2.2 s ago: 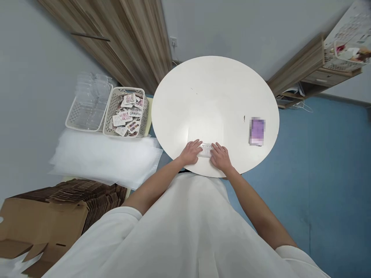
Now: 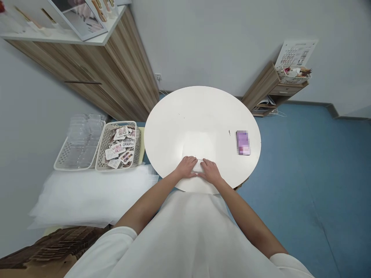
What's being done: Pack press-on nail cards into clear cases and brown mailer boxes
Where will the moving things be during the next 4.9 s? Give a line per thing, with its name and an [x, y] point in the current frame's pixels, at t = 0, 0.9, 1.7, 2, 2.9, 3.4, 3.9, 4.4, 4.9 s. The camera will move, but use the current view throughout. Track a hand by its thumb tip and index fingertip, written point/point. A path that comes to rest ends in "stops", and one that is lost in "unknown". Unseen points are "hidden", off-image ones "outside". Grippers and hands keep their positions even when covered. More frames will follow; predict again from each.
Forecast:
white foam wrap sheet: [199, 153] [196, 162] [198, 161] [195, 161] [191, 161] [195, 160] [195, 162] [195, 163] [197, 169]
left hand: [197, 173]/[199, 162] [187, 166]/[187, 166] [194, 181]/[199, 169] [195, 183]/[200, 170] [185, 172]/[176, 165] [194, 174]/[196, 173] [193, 178]/[195, 170] [191, 184]/[194, 166] [193, 179]/[197, 173]
right hand: [200, 172]/[201, 165] [204, 164]/[205, 165] [207, 169]/[209, 168] [204, 166]/[203, 168] [197, 175]/[198, 164] [197, 176]/[197, 165] [197, 170]/[198, 165] [199, 180]/[194, 167] [203, 180]/[199, 173]

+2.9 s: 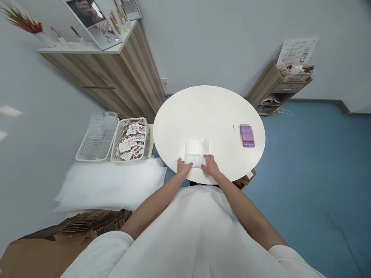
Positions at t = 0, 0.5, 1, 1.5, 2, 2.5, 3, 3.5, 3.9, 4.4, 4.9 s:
white foam wrap sheet: [197, 154] [201, 153] [200, 155] [201, 155] [203, 161] [203, 156] [202, 155] [200, 154] [172, 143] [165, 136] [164, 136]
left hand: [191, 164]/[183, 158] [200, 166]/[202, 164] [199, 169]/[201, 162] [197, 174]/[200, 157] [199, 170]/[203, 164] [198, 159]/[194, 151] [195, 162]/[191, 157] [196, 161]/[192, 155] [169, 153]/[167, 146] [162, 147]/[160, 139] [165, 151]/[158, 141]
right hand: [203, 166]/[204, 157] [203, 167]/[203, 158] [202, 161]/[203, 158] [205, 171]/[200, 159] [209, 171]/[205, 165] [207, 153]/[209, 146] [214, 162]/[215, 154] [204, 161]/[204, 154] [175, 149]/[178, 144] [166, 142]/[170, 136] [167, 148]/[174, 138]

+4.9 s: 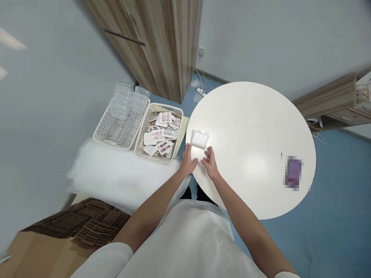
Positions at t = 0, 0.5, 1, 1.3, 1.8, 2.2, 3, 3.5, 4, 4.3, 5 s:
brown cardboard mailer box: [46, 256] [46, 256] [46, 256] [46, 256] [79, 250] [77, 257] outside [81, 256] [220, 187] [246, 182] [239, 172]
left hand: [196, 159]/[191, 144] [205, 184]/[200, 172] [199, 212]/[192, 196] [174, 231]/[169, 212] outside outside/[88, 275] outside outside [188, 222]/[167, 206] [219, 195]/[213, 185] [222, 184]/[215, 174]
right hand: [202, 160]/[211, 147] [218, 185]/[215, 175] [202, 207]/[199, 200] [181, 219]/[178, 212] [106, 254]/[90, 247] [89, 250]/[98, 245] outside/[92, 268] [114, 258]/[105, 237] [260, 202]/[254, 183] [276, 199]/[271, 186] [257, 194]/[252, 188]

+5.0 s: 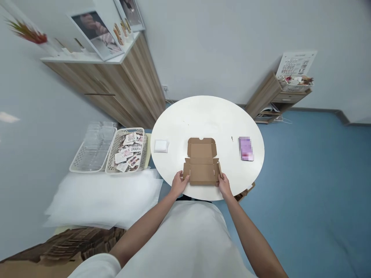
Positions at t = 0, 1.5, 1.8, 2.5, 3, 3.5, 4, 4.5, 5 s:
brown cardboard mailer box: [202, 164] [203, 159] [204, 158] [199, 169] [195, 169] [192, 171] stops
left hand: [187, 177]/[182, 172] [193, 179]/[197, 171] [194, 177]/[195, 157] [188, 190]/[182, 167] [178, 177]/[175, 169] [180, 178]/[179, 173] [178, 180]/[178, 177] [178, 181]/[179, 176] [186, 193]/[183, 168]
right hand: [218, 176]/[217, 174] [219, 152]/[216, 155] [217, 153]/[216, 157] [206, 188]/[205, 170] [203, 189]/[203, 170] [197, 192]/[198, 171] [192, 197]/[197, 172] [194, 197]/[197, 173] [197, 196]/[198, 173]

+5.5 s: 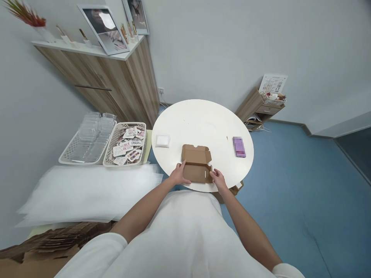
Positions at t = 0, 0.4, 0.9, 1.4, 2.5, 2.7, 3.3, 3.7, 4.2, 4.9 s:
white foam wrap sheet: [162, 141] [162, 141] [162, 141] [162, 141] [162, 141] [162, 141] [164, 144] [170, 151] [198, 150] [200, 158]
brown cardboard mailer box: [197, 164] [198, 167] [202, 167] [208, 155] [208, 148] stops
right hand: [211, 173]/[214, 169] [210, 177]/[210, 174] [212, 177]/[213, 175] [219, 166]/[219, 163] [210, 161]/[212, 157] [186, 153]/[186, 151] [166, 146]/[169, 142] [171, 151]/[174, 149] [204, 154]/[205, 150] [209, 163]/[209, 155]

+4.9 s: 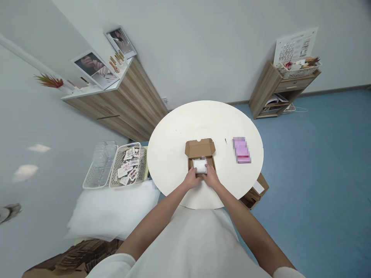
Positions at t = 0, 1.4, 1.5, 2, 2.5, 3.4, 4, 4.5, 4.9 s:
brown cardboard mailer box: [201, 157] [194, 162] [193, 164] [192, 181] [191, 184] [191, 185] [189, 183] stops
left hand: [199, 179]/[199, 170] [176, 156]/[185, 158] [174, 159]/[184, 159] [172, 171]/[183, 170] [180, 187]/[183, 179] [180, 192]/[181, 181] [179, 181]/[178, 174] [178, 181]/[178, 173] [175, 184]/[178, 175]
right hand: [204, 175]/[204, 165] [214, 157]/[209, 155] [215, 159]/[211, 156] [213, 173]/[207, 169] [204, 190]/[206, 180] [203, 196]/[205, 182] [200, 180]/[201, 177] stops

